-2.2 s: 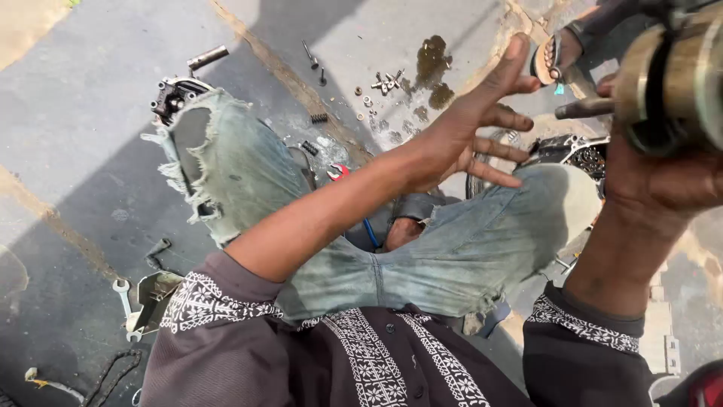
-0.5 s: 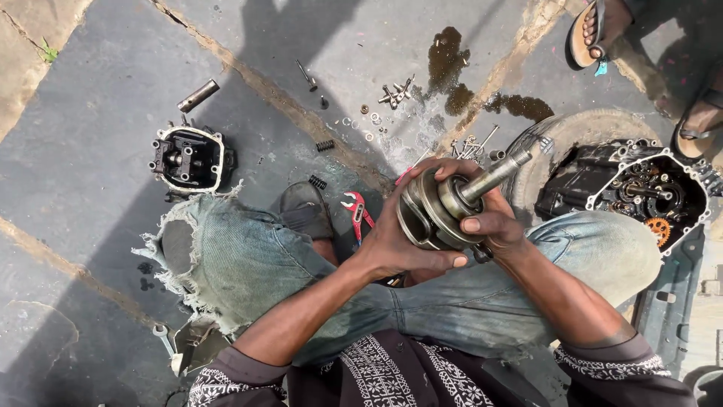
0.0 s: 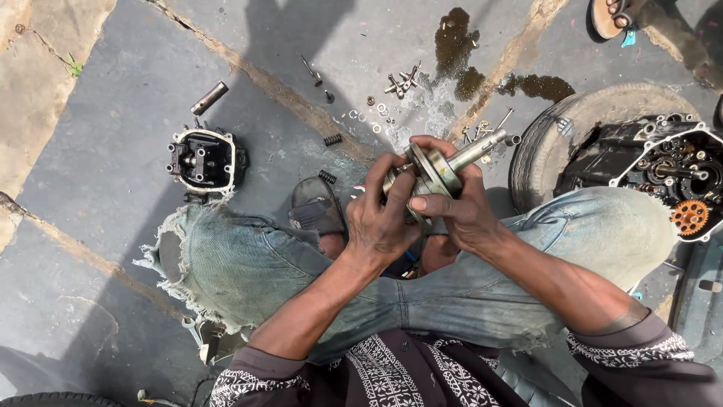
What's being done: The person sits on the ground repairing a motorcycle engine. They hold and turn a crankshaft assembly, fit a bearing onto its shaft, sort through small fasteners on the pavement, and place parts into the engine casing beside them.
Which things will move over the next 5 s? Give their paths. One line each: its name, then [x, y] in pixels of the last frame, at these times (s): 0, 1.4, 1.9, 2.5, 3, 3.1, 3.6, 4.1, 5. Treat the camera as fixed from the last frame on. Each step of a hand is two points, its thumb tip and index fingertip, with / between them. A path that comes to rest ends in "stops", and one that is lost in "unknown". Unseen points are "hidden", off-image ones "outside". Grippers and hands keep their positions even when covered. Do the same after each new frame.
steel crankshaft assembly: [423, 187] [400, 198] [390, 192] [385, 188] [387, 191] [389, 191] [391, 197] [390, 196] [369, 186]
left hand: [417, 210]/[411, 170] [430, 234]/[388, 177] [424, 226]/[379, 162] [418, 222]/[376, 158] [420, 225]/[380, 159] [421, 226]/[379, 160] [424, 233]/[384, 167] [422, 233]/[385, 166] [371, 218]/[366, 156]
right hand: [421, 203]/[415, 145] [448, 159]/[413, 165] [443, 159]/[422, 162] [443, 159]/[419, 169] [440, 160]/[418, 169] [439, 160]/[418, 169] [441, 157]/[419, 165] [440, 161]/[425, 175] [440, 193]/[438, 166]

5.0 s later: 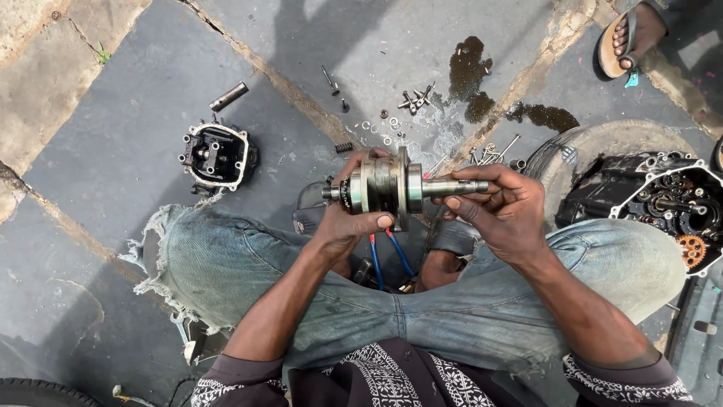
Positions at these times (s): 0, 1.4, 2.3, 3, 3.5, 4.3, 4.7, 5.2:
steel crankshaft assembly: [386, 188] [443, 157] [393, 155] [448, 153] [411, 134] [404, 139] [395, 134] [405, 142]
left hand: [387, 217]/[386, 159] [436, 171]/[462, 158] [394, 188]/[371, 95] [461, 235]/[385, 102] [422, 189]/[391, 77] [424, 193]/[382, 82] [381, 140]/[397, 130] [409, 170]/[385, 96]
right hand: [454, 201]/[455, 175] outside/[597, 155] [491, 173]/[493, 136] [568, 155]/[551, 141] [527, 169]/[532, 127] [509, 169]/[507, 132] [494, 178]/[491, 140] [489, 170]/[489, 134]

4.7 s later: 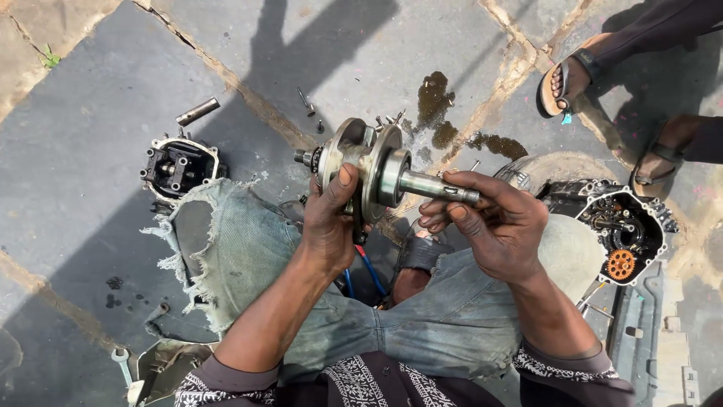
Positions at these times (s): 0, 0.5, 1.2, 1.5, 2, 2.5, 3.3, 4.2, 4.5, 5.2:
steel crankshaft assembly: [364, 168] [374, 176] [366, 199] [374, 216] [362, 202] [360, 195] [367, 200] [370, 202] stops
left hand: [351, 173]/[363, 165] [381, 202]/[354, 133] [297, 169]/[381, 167] [304, 174]/[384, 151] [309, 167]/[360, 155] [336, 181]/[387, 165] [332, 177]/[383, 160] [332, 180]/[402, 164] [335, 179]/[398, 165] [350, 179]/[409, 167]
right hand: [456, 210]/[452, 176] [450, 203]/[449, 171] [390, 242]/[381, 168] [360, 280]/[368, 203] [337, 248]/[340, 176] [368, 272]/[339, 156] [368, 260]/[353, 170] [364, 265]/[403, 170] [377, 252]/[390, 170] [370, 261]/[405, 162]

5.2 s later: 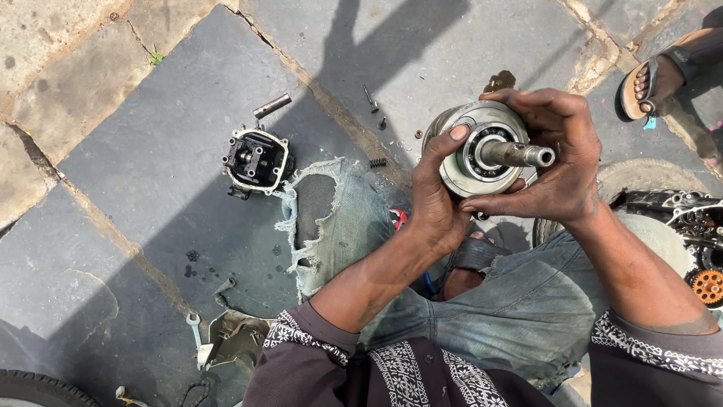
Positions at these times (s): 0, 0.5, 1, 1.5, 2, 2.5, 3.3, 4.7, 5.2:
steel crankshaft assembly: [474, 150] [476, 152] [473, 154] [460, 142] [452, 135] [462, 143] stops
left hand: [454, 132]/[501, 132] [454, 135]/[495, 133] [452, 137]/[488, 134] [436, 129]/[478, 127] [421, 120]/[459, 116] [431, 127]/[475, 128] [434, 130]/[466, 129] [446, 132]/[476, 134] [441, 131]/[470, 131]
right hand: [469, 206]/[523, 104] [469, 207]/[510, 114] [468, 208]/[494, 122] [463, 205]/[495, 130] [465, 206]/[481, 147] [482, 205]/[511, 128] [490, 196]/[498, 144] [482, 202]/[527, 189] [471, 236]/[514, 214]

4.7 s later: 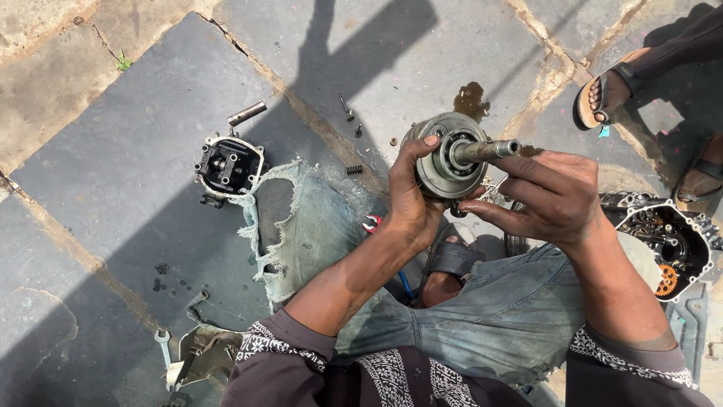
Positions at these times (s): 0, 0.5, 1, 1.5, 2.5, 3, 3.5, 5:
left hand: [427, 140]/[456, 142] [422, 139]/[450, 139] [421, 137]/[456, 137] [419, 137]/[443, 134] [421, 143]/[448, 141] [423, 145]/[451, 143] stops
right hand: [464, 208]/[508, 194] [455, 243]/[495, 219] [462, 220]/[519, 210] [460, 255]/[506, 236] [456, 279]/[498, 248] [483, 182]/[528, 191] [508, 137]/[545, 167] [477, 184]/[499, 152]

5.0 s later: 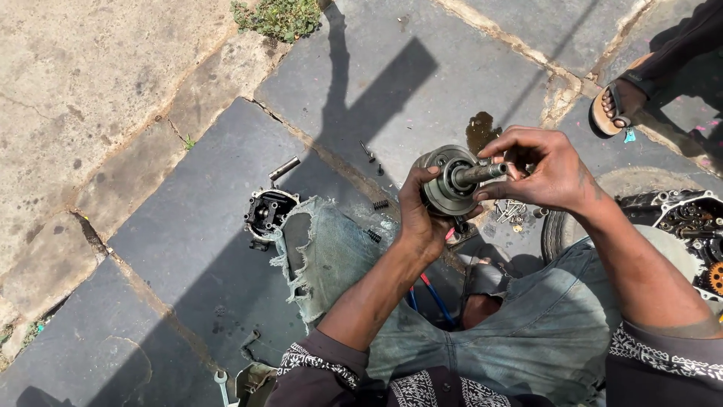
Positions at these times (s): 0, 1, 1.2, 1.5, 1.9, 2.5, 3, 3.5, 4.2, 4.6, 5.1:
steel crankshaft assembly: [451, 181] [447, 177] [445, 177] [446, 176] [447, 175] [444, 174] [445, 175] [447, 176] [452, 179] [458, 181] [528, 188]
left hand: [430, 169]/[456, 167] [425, 166]/[455, 166] [424, 166]/[458, 169] [423, 166]/[456, 167] [423, 166]/[455, 167] [421, 165]/[457, 165] [420, 167]/[454, 165] [423, 168]/[455, 170] [430, 169]/[461, 169] [436, 171]/[467, 174] [480, 193]/[506, 149]
right hand: [480, 195]/[497, 164] [481, 221]/[502, 193] [477, 235]/[498, 212] [476, 236]/[510, 222] [466, 230]/[508, 214] [465, 235]/[507, 221] [456, 261]/[506, 241] [481, 203]/[513, 197] [492, 178]/[499, 167] [484, 212]/[484, 167] [637, 213]/[608, 227]

